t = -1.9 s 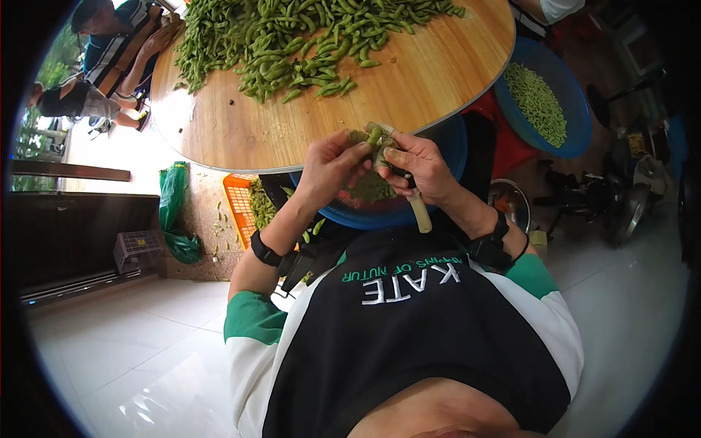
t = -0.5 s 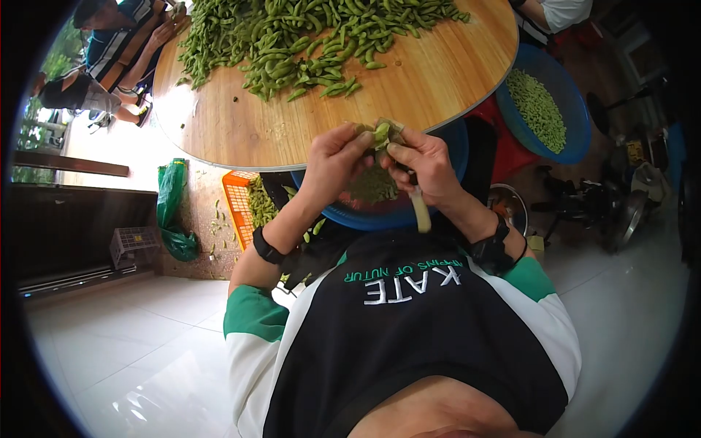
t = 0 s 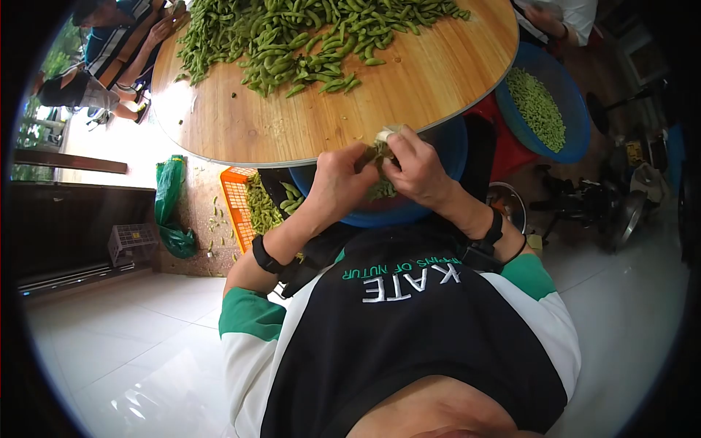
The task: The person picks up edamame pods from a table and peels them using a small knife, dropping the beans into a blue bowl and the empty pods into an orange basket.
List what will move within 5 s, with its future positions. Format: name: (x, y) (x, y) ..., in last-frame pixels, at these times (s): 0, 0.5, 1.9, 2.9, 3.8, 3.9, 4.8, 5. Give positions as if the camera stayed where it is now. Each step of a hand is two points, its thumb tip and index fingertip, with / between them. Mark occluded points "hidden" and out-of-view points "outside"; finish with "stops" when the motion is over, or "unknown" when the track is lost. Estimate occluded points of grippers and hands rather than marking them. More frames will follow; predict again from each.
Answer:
small knife with cream handle: (429, 178) (440, 161) (402, 191) (406, 200) (403, 184) (405, 183) (411, 183) (412, 185)
green edamame pod: hidden hidden (368, 124) (373, 126) (367, 112) (370, 116) (373, 129) (382, 132)
left hand: (368, 169)/(366, 165) (291, 144)/(290, 136) (360, 130)/(364, 125) (367, 142)/(367, 125) (368, 127)/(366, 117) (367, 123)/(364, 115) (364, 122)/(368, 121) (367, 131)/(369, 128)
right hand: (388, 156)/(386, 137) (381, 147)/(378, 133) (381, 143)/(364, 130) (392, 137)/(380, 136) (386, 136)/(373, 120) (384, 137)/(372, 123) (387, 148)/(380, 122) (389, 143)/(381, 126)

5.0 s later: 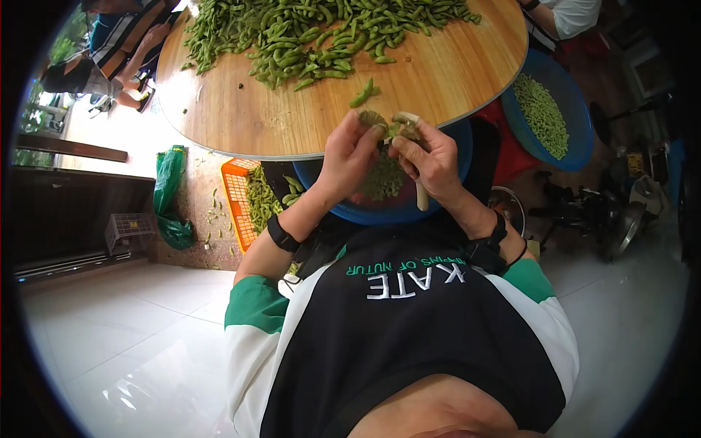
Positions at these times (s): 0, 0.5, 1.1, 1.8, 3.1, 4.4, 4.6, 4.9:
small knife with cream handle: (419, 184) (433, 193) (419, 177) (417, 190) hidden (427, 192) (423, 186) (425, 178)
green edamame pod: (360, 99) (360, 99) (385, 102) (384, 123) (389, 133) hidden hidden hidden
short green edamame pod: (369, 85) (369, 85) (369, 85) (369, 85) (369, 85) (369, 85) (362, 78) (398, 104)
left hand: (377, 128)/(378, 125) (299, 178)/(291, 175) (369, 112)/(368, 112) (369, 132)/(369, 126) (378, 141)/(374, 144) (325, 118)/(318, 114) (361, 83)/(352, 78) (383, 114)/(381, 116)
right hand: (398, 141)/(391, 124) (393, 155)/(389, 154) (404, 126)/(388, 113) (398, 137)/(379, 123) (393, 145)/(399, 119) (392, 152)/(388, 144) (399, 145)/(388, 138) (413, 129)/(397, 117)

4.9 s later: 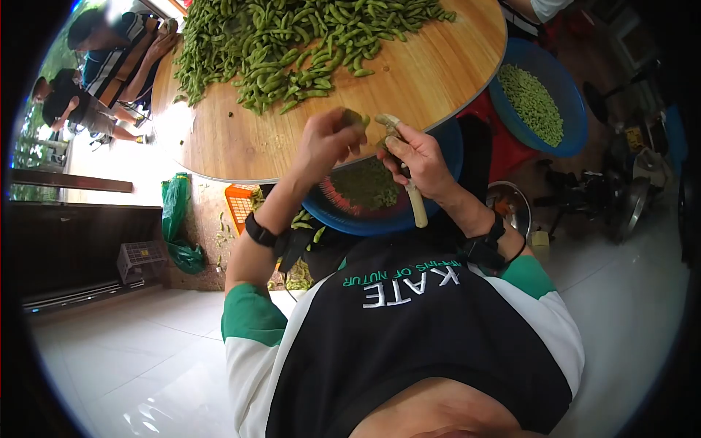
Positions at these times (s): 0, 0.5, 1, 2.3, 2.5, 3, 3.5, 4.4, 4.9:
small knife with cream handle: (410, 186) (406, 196) hidden (394, 197) (390, 197) (393, 201) (400, 206) (401, 210) (401, 211)
short green edamame pod: (364, 120) (366, 140) (371, 157) hidden hidden hidden hidden hidden hidden
green edamame pod: hidden hidden hidden (309, 108) (346, 135) (353, 142) (358, 137) (351, 154) (358, 153)
left hand: (362, 128)/(362, 130) (361, 144)/(361, 142) (364, 149)/(365, 152) (304, 122)/(303, 115) (346, 144)/(341, 136) (351, 152)/(348, 143) (353, 152)/(345, 146) (359, 171)/(353, 165) (359, 169)/(355, 168)
right hand: (392, 139)/(377, 129) (379, 155)/(364, 148) (378, 166)/(373, 138) (367, 153)/(352, 143) (365, 149)/(348, 145) (367, 157)/(351, 153) (378, 149)/(358, 143) (371, 177)/(348, 163) (375, 175)/(355, 165)

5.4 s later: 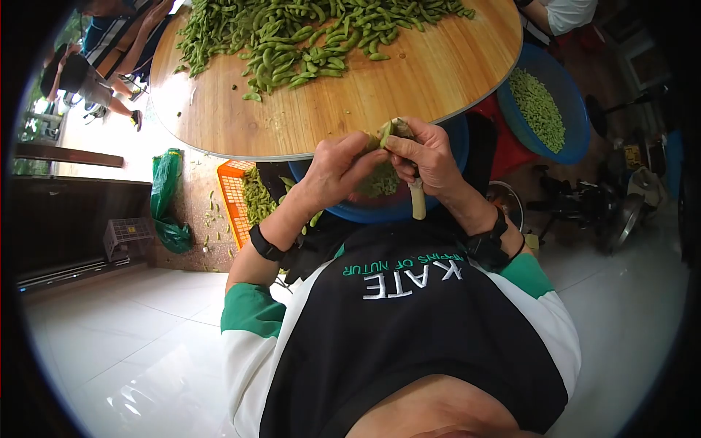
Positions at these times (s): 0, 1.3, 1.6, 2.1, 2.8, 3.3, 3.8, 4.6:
small knife with cream handle: (416, 184) hidden hidden (413, 193) (416, 203) (414, 203) (414, 206) (424, 201)
green edamame pod: (384, 134) (383, 170) (379, 172) (380, 160) (381, 167) (377, 160) (373, 158) (384, 175)
left hand: (380, 154)/(362, 157) (374, 179)/(361, 179) (369, 176)/(369, 166) (367, 172)/(370, 160) (368, 166)/(371, 161) (369, 164)/(371, 166) (368, 161)/(370, 152) (371, 170)/(378, 167)
right hand: (394, 137)/(386, 137) (394, 167)/(394, 156) (389, 170)/(391, 162) (387, 159)/(383, 163) (385, 171)/(385, 177) (392, 164)/(375, 158) (386, 171)/(368, 161) (399, 185)/(378, 167)

